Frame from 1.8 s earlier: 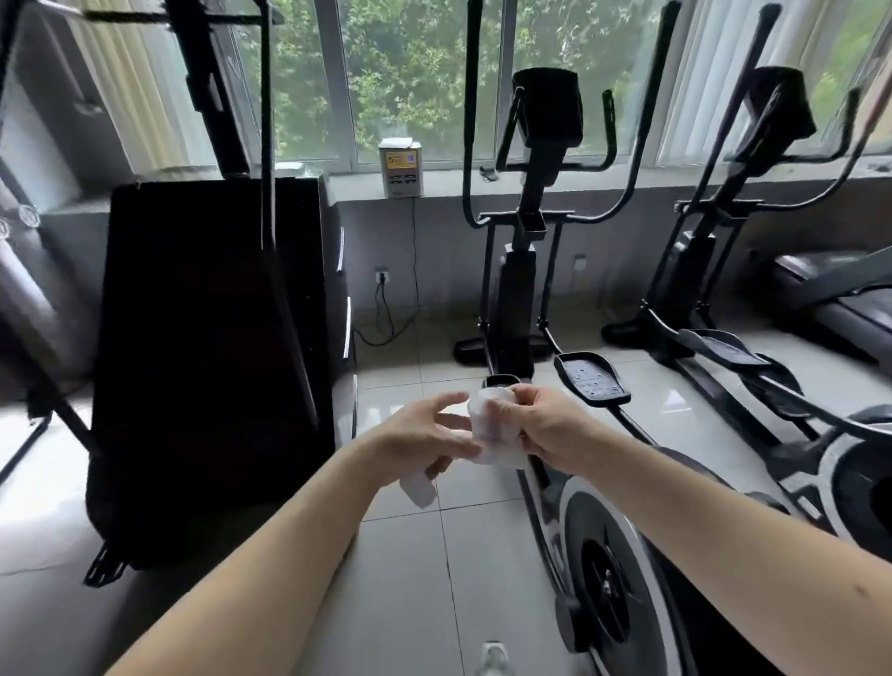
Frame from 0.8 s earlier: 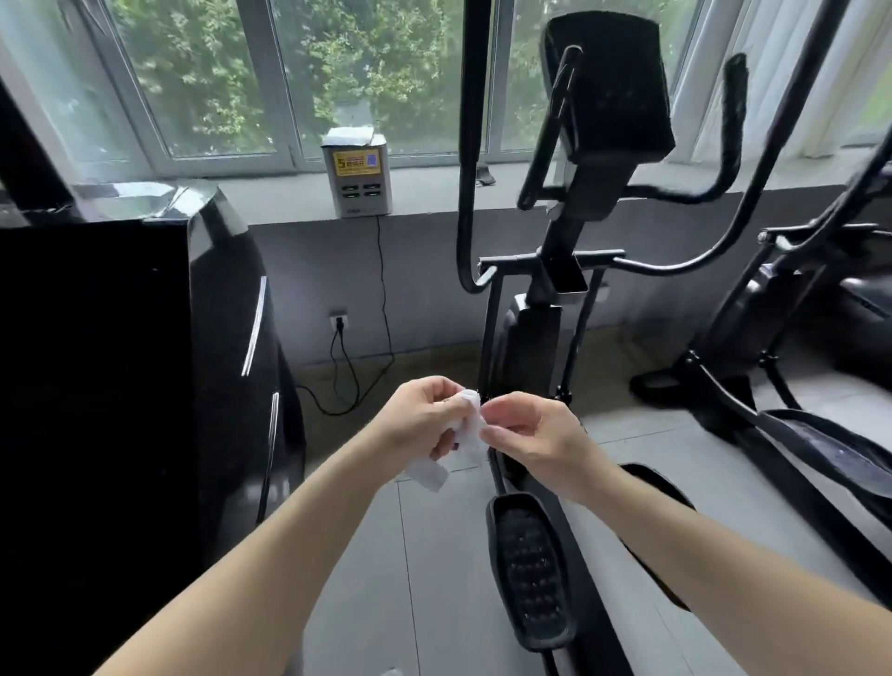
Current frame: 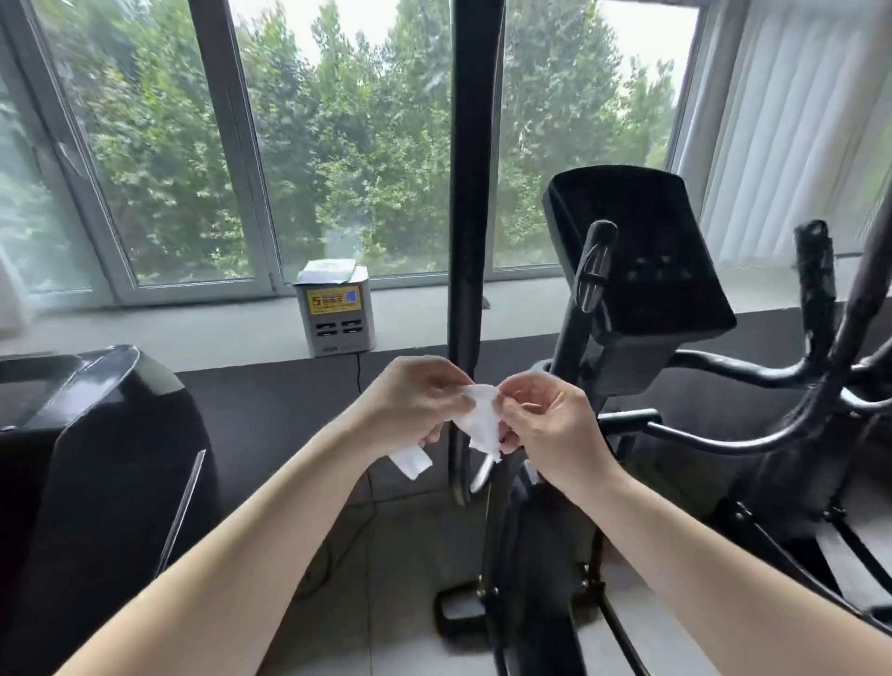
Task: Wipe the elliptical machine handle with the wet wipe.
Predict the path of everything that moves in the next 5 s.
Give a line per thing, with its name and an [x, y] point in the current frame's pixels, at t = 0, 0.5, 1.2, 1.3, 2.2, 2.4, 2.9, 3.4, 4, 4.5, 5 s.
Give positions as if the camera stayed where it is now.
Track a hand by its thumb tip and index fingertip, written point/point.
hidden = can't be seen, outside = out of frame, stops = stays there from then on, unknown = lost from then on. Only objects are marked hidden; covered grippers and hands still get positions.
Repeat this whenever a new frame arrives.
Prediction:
white wet wipe: [481, 418] [493, 45] [474, 19] outside outside [432, 23] outside outside [464, 61] [459, 185] [465, 114]
torn white wipe wrapper: [410, 459] [430, 129] [405, 203] [407, 205] [406, 229] [402, 229] [401, 229] [402, 228] [403, 245] [401, 261] [412, 281]
left hand: [467, 401]/[475, 395] [427, 68]/[448, 41] [459, 107]/[458, 85] [458, 109]/[463, 88] [453, 147]/[459, 128] [451, 145]/[454, 123] [450, 145]/[456, 123] [452, 143]/[457, 120] [453, 164]/[457, 147] [449, 177]/[453, 165] [446, 189]/[453, 179]
right hand: [498, 398]/[498, 402] [540, 34]/[529, 36] [475, 15]/[483, 16] outside outside [430, 20]/[437, 36] outside outside [470, 64]/[462, 55] [468, 190]/[466, 189] [475, 131]/[476, 134]

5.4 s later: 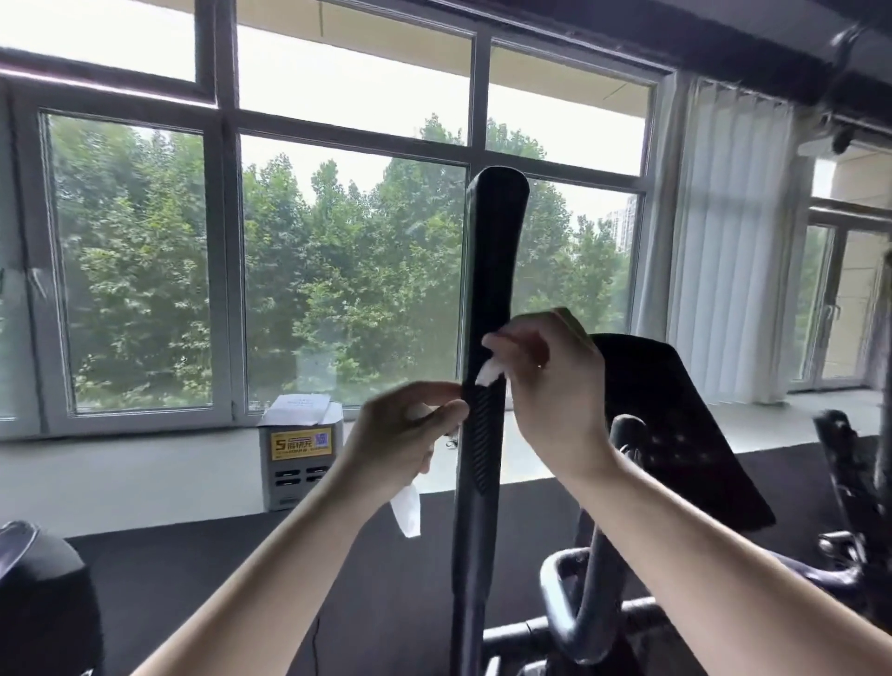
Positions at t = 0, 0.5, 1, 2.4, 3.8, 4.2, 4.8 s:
white wet wipe: [489, 371] [487, 359] [469, 250] [457, 345] [417, 575] [461, 499] [524, 297]
torn white wipe wrapper: [407, 509] [395, 488] [388, 483] [386, 526] [372, 559] [350, 571] [401, 525]
left hand: [457, 404]/[462, 392] [461, 406]/[462, 397] [459, 409]/[453, 400] [449, 456]/[455, 450] [442, 491]/[445, 485] [439, 496]/[441, 492] [468, 404]/[464, 386]
right hand: [492, 336]/[496, 345] [497, 359]/[512, 335] [470, 244]/[477, 238] [468, 364]/[455, 347] [439, 570]/[425, 568] [469, 493]/[497, 482] [527, 292]/[521, 289]

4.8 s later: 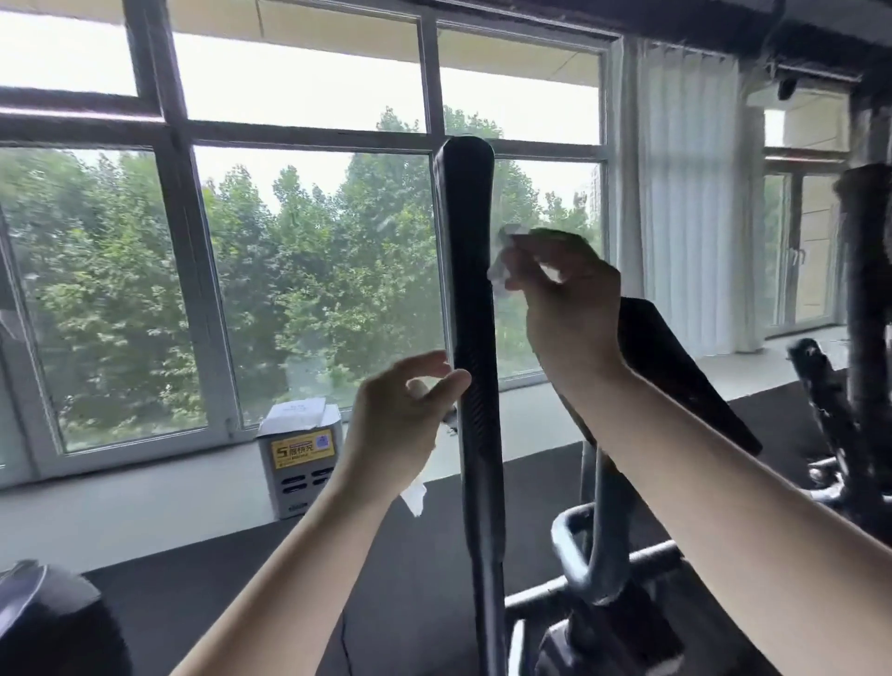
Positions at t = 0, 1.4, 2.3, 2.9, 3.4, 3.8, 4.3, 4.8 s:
white wet wipe: [503, 259] [491, 259] [492, 354] [480, 449] [468, 488] [474, 547] [511, 533] [505, 572]
torn white wipe wrapper: [414, 495] [423, 489] [425, 548] [428, 613] [420, 626] [419, 633] [423, 635] [428, 640]
left hand: [463, 371]/[456, 355] [468, 376]/[472, 362] [455, 435]/[458, 421] [464, 499]/[462, 483] [461, 514]/[462, 504] [461, 526]/[461, 512] stops
right hand: [505, 254]/[499, 251] [486, 262]/[484, 264] [489, 349]/[491, 350] [485, 442]/[487, 444] [477, 489]/[478, 484] [476, 545]/[484, 537] [505, 534]/[507, 526] [503, 574]/[505, 567]

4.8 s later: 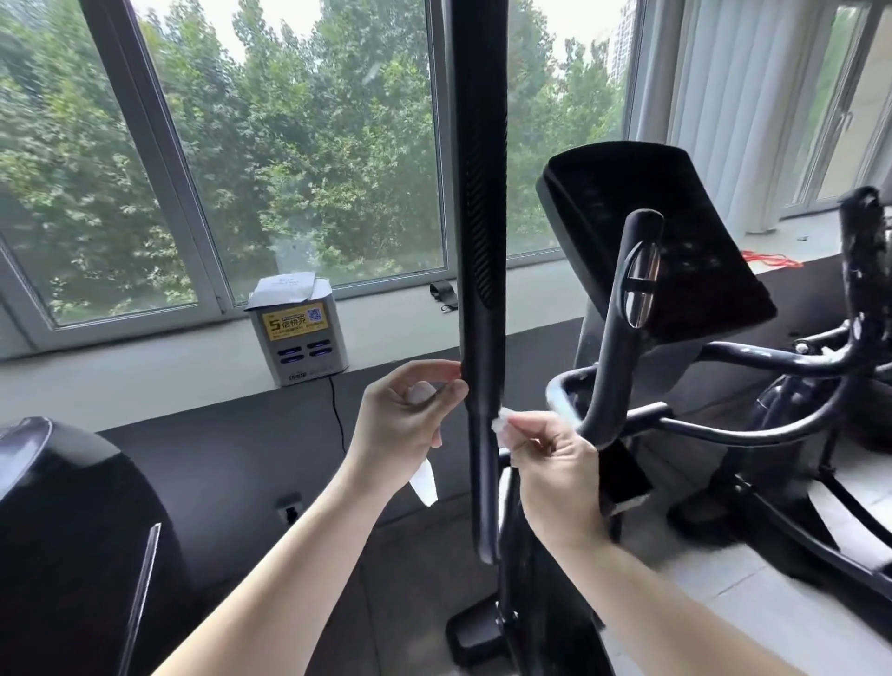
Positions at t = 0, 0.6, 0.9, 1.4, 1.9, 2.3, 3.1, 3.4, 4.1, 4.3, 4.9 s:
white wet wipe: [502, 425] [474, 425] [474, 451] [490, 438] [473, 427] [470, 491] [493, 541] [490, 529] [496, 531] [500, 464] [479, 554]
torn white wipe wrapper: [424, 481] [411, 495] [407, 501] [404, 507] [406, 502] [408, 544] [470, 617] [471, 619] [459, 617] [447, 610] [397, 602]
left hand: [463, 383]/[462, 370] [457, 405]/[460, 397] [462, 410]/[463, 407] [470, 435]/[464, 436] [442, 427]/[459, 414] [461, 460]/[465, 456] [479, 517]/[477, 505] [478, 518]/[473, 509] [481, 516]/[477, 511] [480, 517]/[477, 512] [459, 519]/[463, 514]
right hand: [500, 427]/[502, 420] [473, 433]/[482, 434] [469, 453]/[476, 447] [494, 440]/[507, 426] [479, 421]/[496, 418] [469, 490]/[486, 494] [508, 544]/[496, 525] [498, 535]/[487, 529] [496, 524]/[482, 500] [495, 468]/[497, 455] [474, 534]/[483, 543]

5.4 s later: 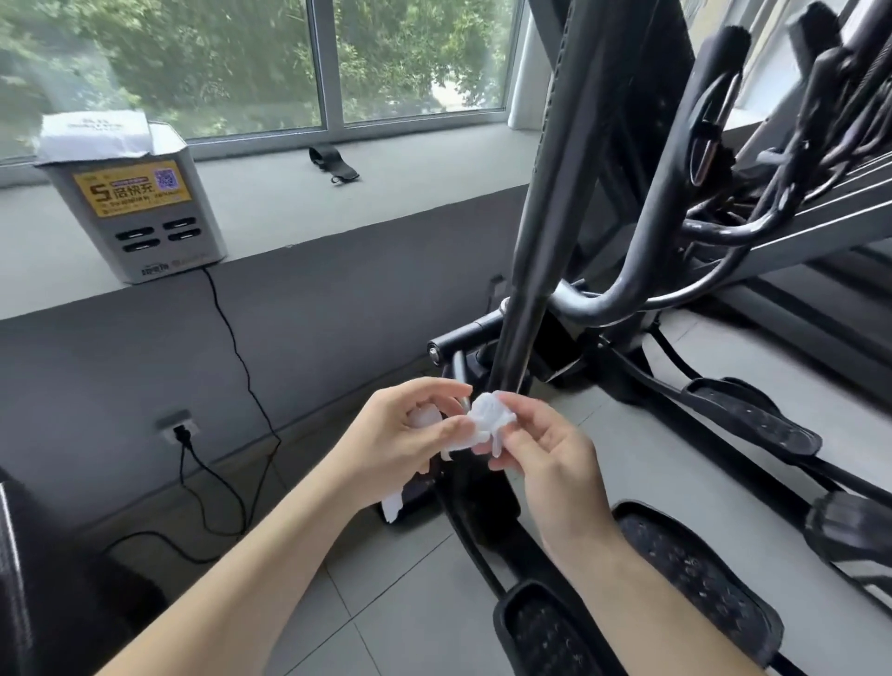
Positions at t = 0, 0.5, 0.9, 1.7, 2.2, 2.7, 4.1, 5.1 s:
white wet wipe: [486, 420] [429, 409] [364, 348] [466, 276] [467, 237] [541, 130] outside outside
torn white wipe wrapper: [393, 500] [370, 464] [305, 363] [403, 252] [445, 237] [477, 201] [537, 85] [545, 68]
left hand: [471, 421]/[474, 398] [430, 387]/[425, 390] [379, 327]/[384, 332] [457, 262]/[465, 268] [481, 229]/[483, 235] [544, 90]/[580, 88] outside outside
right hand: [507, 425]/[487, 407] [454, 419]/[445, 412] [386, 337]/[388, 334] [470, 285]/[473, 292] [447, 231]/[470, 246] [539, 122]/[550, 93] outside outside

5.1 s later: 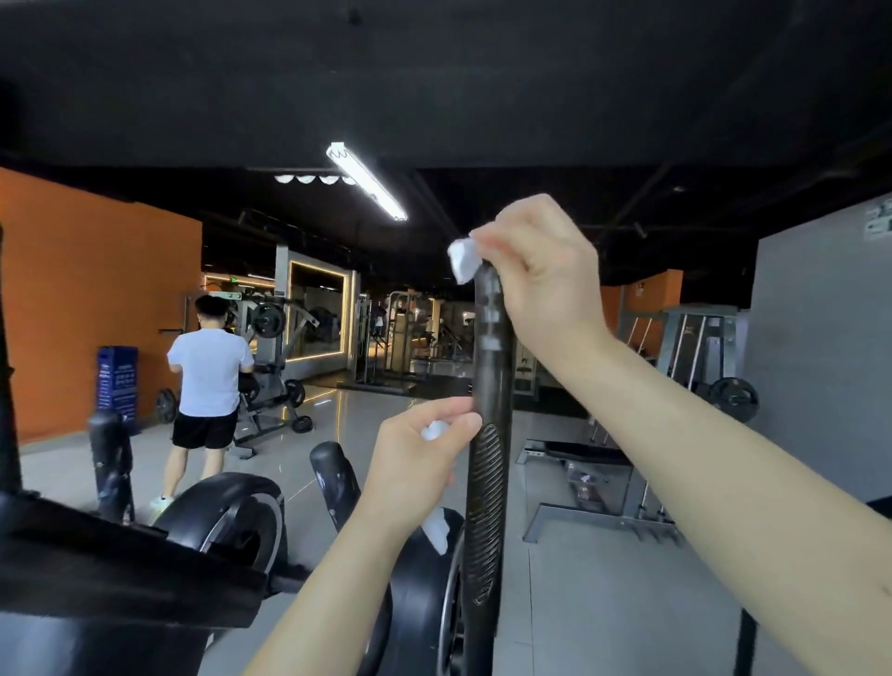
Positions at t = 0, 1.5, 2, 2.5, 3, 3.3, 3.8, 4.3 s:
white wet wipe: [464, 259] [498, 393] [487, 250] [500, 350] [475, 370] [462, 458] [460, 550] [459, 586]
torn white wipe wrapper: [436, 528] [442, 539] [449, 274] [470, 354] [462, 475] [438, 576] [447, 667] outside
left hand: [472, 412]/[475, 400] [498, 408]/[496, 385] [481, 251]/[489, 260] [503, 341]/[503, 346] [464, 363]/[476, 362] [452, 459]/[466, 455] [456, 534]/[470, 543] [452, 570]/[467, 586]
right hand: [492, 248]/[479, 257] [513, 397]/[506, 393] [537, 353]/[532, 318] [533, 416]/[522, 385] [530, 433]/[519, 401] [524, 454]/[514, 414] [521, 478]/[509, 439] [520, 499]/[509, 461]

